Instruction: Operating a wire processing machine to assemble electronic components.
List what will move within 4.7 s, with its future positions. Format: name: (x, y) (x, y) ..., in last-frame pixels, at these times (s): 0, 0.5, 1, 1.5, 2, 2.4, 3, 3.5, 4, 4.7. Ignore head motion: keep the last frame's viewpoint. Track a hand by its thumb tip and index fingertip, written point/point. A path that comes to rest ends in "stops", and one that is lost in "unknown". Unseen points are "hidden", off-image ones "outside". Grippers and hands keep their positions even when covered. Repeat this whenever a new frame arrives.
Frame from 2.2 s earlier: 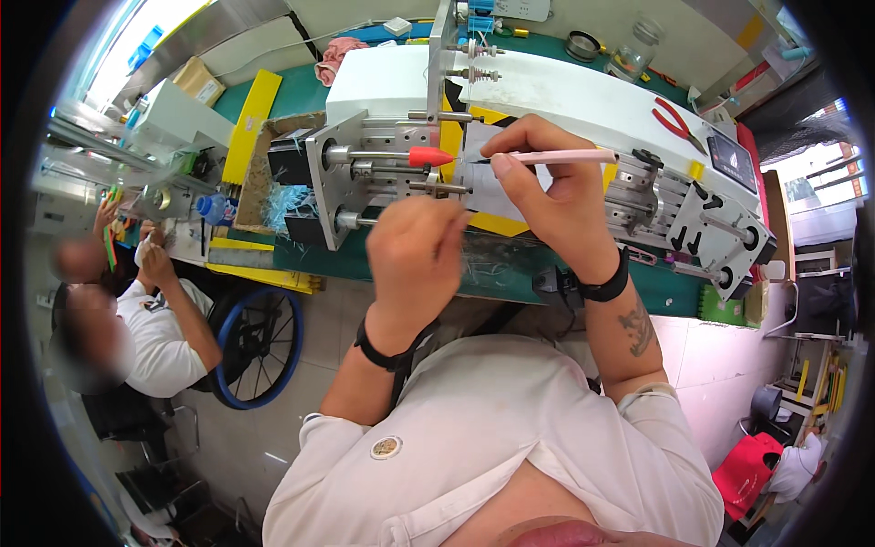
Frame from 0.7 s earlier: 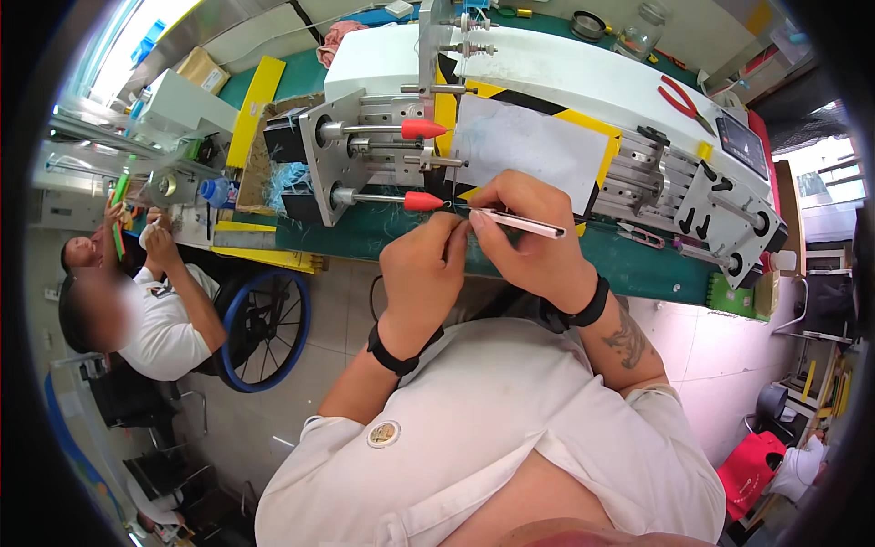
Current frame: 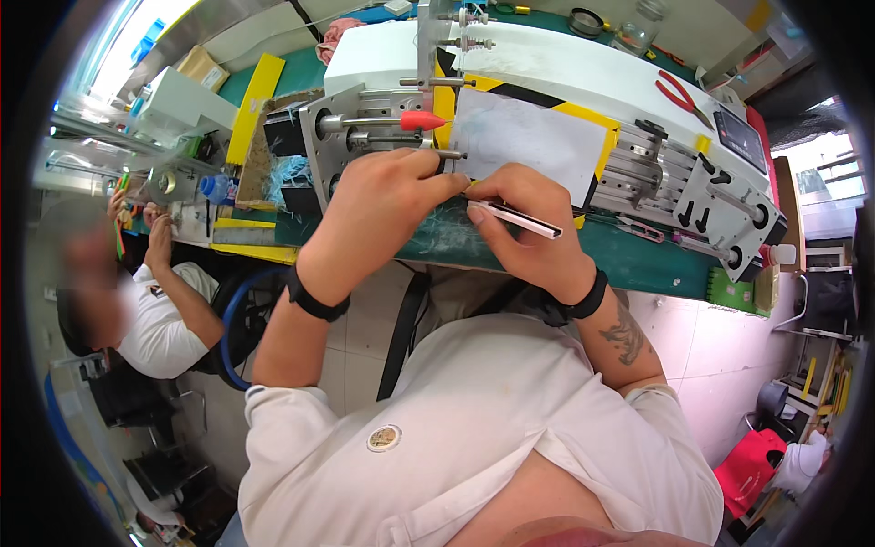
pink utility knife: (515, 219) (573, 308) (575, 269) (575, 242) (574, 221) stops
left hand: (425, 195)/(453, 181) (456, 198)/(491, 181) (660, 226)/(663, 218) (681, 240)/(688, 240) (644, 258)/(648, 258) (625, 382)/(637, 381) (615, 265)/(615, 261) (666, 303)/(689, 293) (668, 304)/(702, 304) (683, 164)/(696, 162)
right hand: (475, 213)/(478, 198) (557, 255)/(555, 238) (601, 252)/(607, 235) (593, 249)/(602, 227) (585, 246)/(602, 228) (546, 234)/(541, 199) (599, 243)/(596, 229) (701, 315)/(705, 313) (734, 312)/(736, 312) (674, 282)/(685, 268)

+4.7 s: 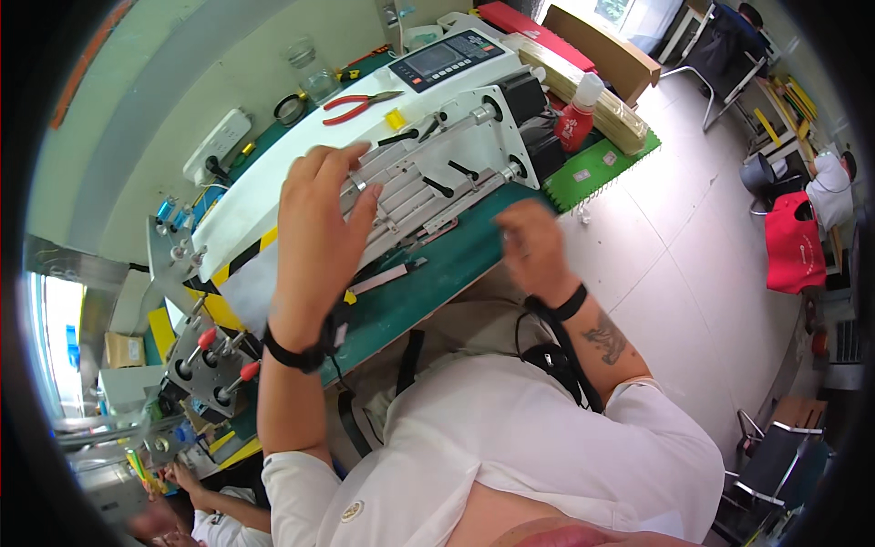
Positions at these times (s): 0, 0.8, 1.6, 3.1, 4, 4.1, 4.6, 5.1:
left hand: (354, 181)/(362, 166) (409, 137)/(406, 131) (398, 195)/(394, 194) (402, 409)/(392, 416) (399, 309)/(387, 316) (410, 300)/(403, 312) (475, 270)/(501, 243) (506, 249)/(538, 215)
right hand: (510, 233)/(503, 215) (455, 256)/(443, 237) (456, 254)/(445, 239) (263, 369)/(262, 366) (399, 312)/(393, 291) (418, 302)/(416, 286) (633, 197)/(634, 196) (648, 169)/(650, 169)

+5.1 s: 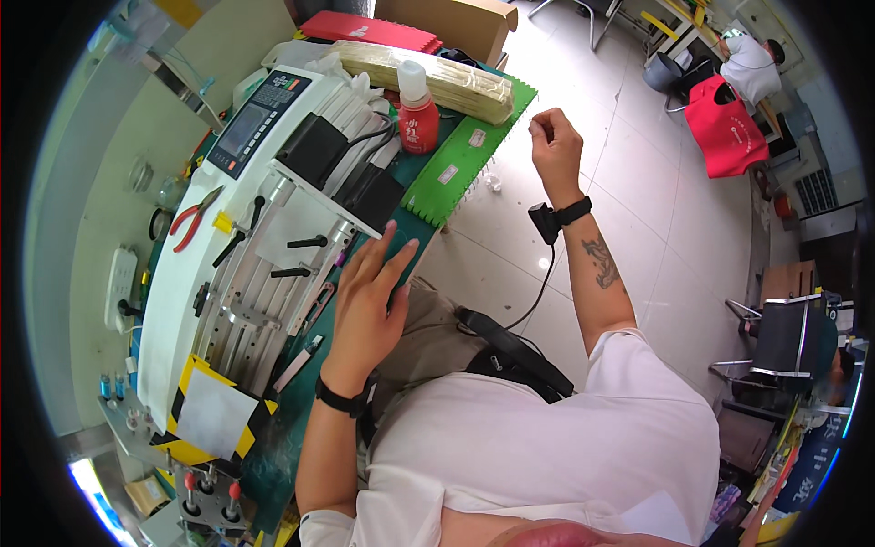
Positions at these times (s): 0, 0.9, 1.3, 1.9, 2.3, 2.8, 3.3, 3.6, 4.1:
thin wire piece: hidden hidden hidden hidden hidden hidden hidden (585, 180) (397, 330)
left hand: (397, 288)/(414, 243) (412, 276)/(425, 222) (411, 275)/(424, 222) (412, 274)/(423, 221) (411, 274)/(423, 221) (411, 275)/(423, 223) (412, 275)/(423, 222) (400, 307)/(413, 264) (373, 348)/(376, 341)
right hand: (532, 126)/(534, 125) (501, 154)/(500, 151) (500, 161)/(495, 157) (507, 144)/(513, 141) (505, 148)/(509, 147) (504, 147)/(507, 145) (516, 134)/(518, 137) (609, 180)/(608, 185) (432, 318)/(426, 314)

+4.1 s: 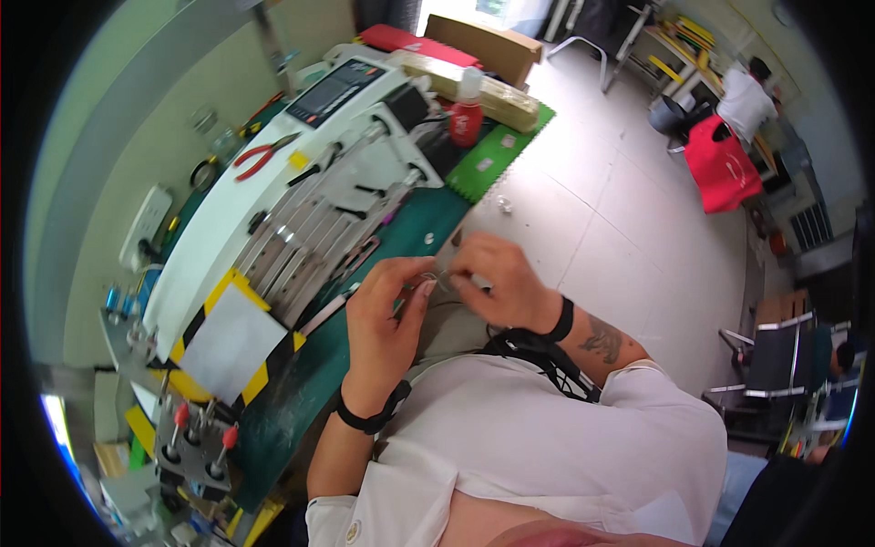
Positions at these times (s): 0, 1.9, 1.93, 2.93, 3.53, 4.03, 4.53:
thin wire piece: (439, 273) (393, 252) (391, 254) hidden hidden hidden hidden
left hand: (417, 285)/(424, 273) (364, 259)/(358, 235) (363, 263)/(357, 239) (266, 448)/(254, 399) (242, 427)/(238, 404) (280, 440)/(271, 428) (245, 404)/(238, 399)
right hand: (466, 272)/(464, 265) (426, 243)/(430, 240) (425, 245)/(429, 242) (261, 413)/(250, 411) (287, 394)/(251, 389) (282, 418)/(247, 419) (287, 394)/(249, 400)

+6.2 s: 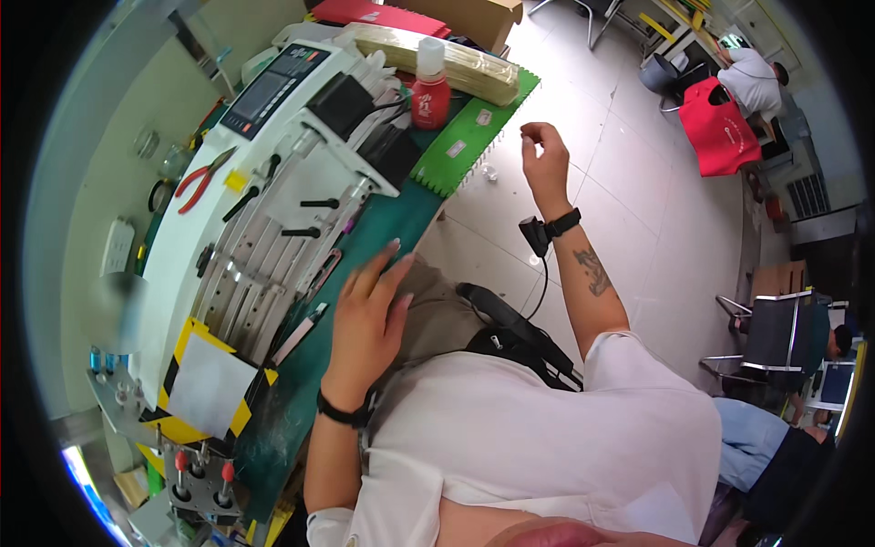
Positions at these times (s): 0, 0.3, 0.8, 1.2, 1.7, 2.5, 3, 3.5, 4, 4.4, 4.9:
thin wire piece: hidden hidden hidden (377, 304) (336, 325) (250, 166) (234, 259) (232, 347) (241, 418) hidden hidden
left hand: (396, 305)/(399, 266) (418, 248)/(431, 192) (415, 238)/(423, 191) (371, 296)/(363, 294) (328, 326)/(324, 324) (277, 321)/(273, 322) (280, 252)/(269, 226) (270, 231)/(261, 200) (291, 478)/(300, 461) (235, 494)/(199, 425) (211, 461)/(201, 442)
right hand: (524, 138)/(523, 130) (507, 127)/(511, 126) (501, 118)/(505, 119) (389, 298)/(392, 295) (341, 324)/(340, 323) (297, 150)/(302, 145) (329, 219)/(329, 217) (320, 263)/(321, 265) (313, 310)/(317, 309) (213, 436)/(198, 439) (211, 397)/(191, 396)

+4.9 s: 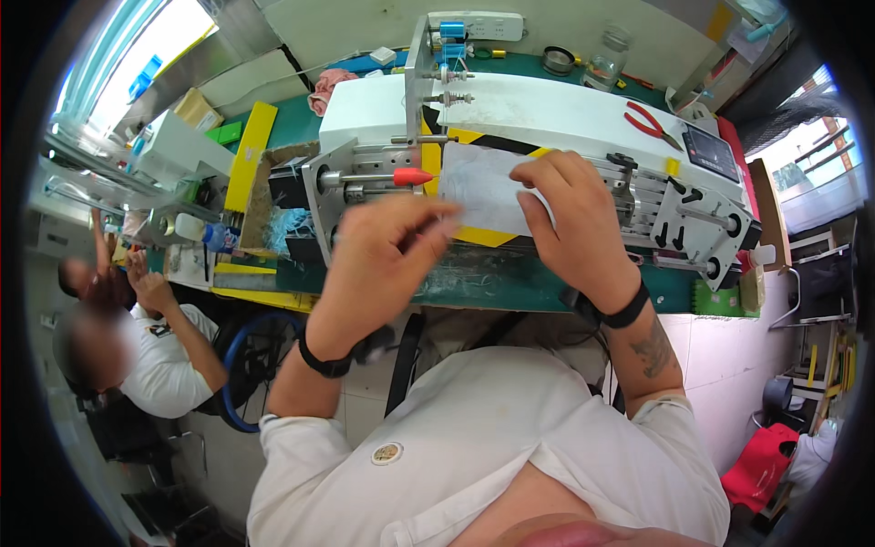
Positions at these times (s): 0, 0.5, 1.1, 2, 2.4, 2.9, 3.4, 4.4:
left hand: (436, 216)/(455, 198) (424, 183)/(449, 171) (429, 178)/(436, 159) (431, 180)/(442, 157) (409, 174)/(445, 157) (423, 195)/(444, 186) (401, 237)/(409, 213) (394, 185)/(392, 190)
right hand: (522, 201)/(515, 177) (483, 222)/(473, 171) (483, 215)/(460, 170) (478, 210)/(460, 170) (524, 229)/(500, 216) (518, 228)/(500, 212) (485, 221)/(461, 179) (491, 216)/(466, 163)

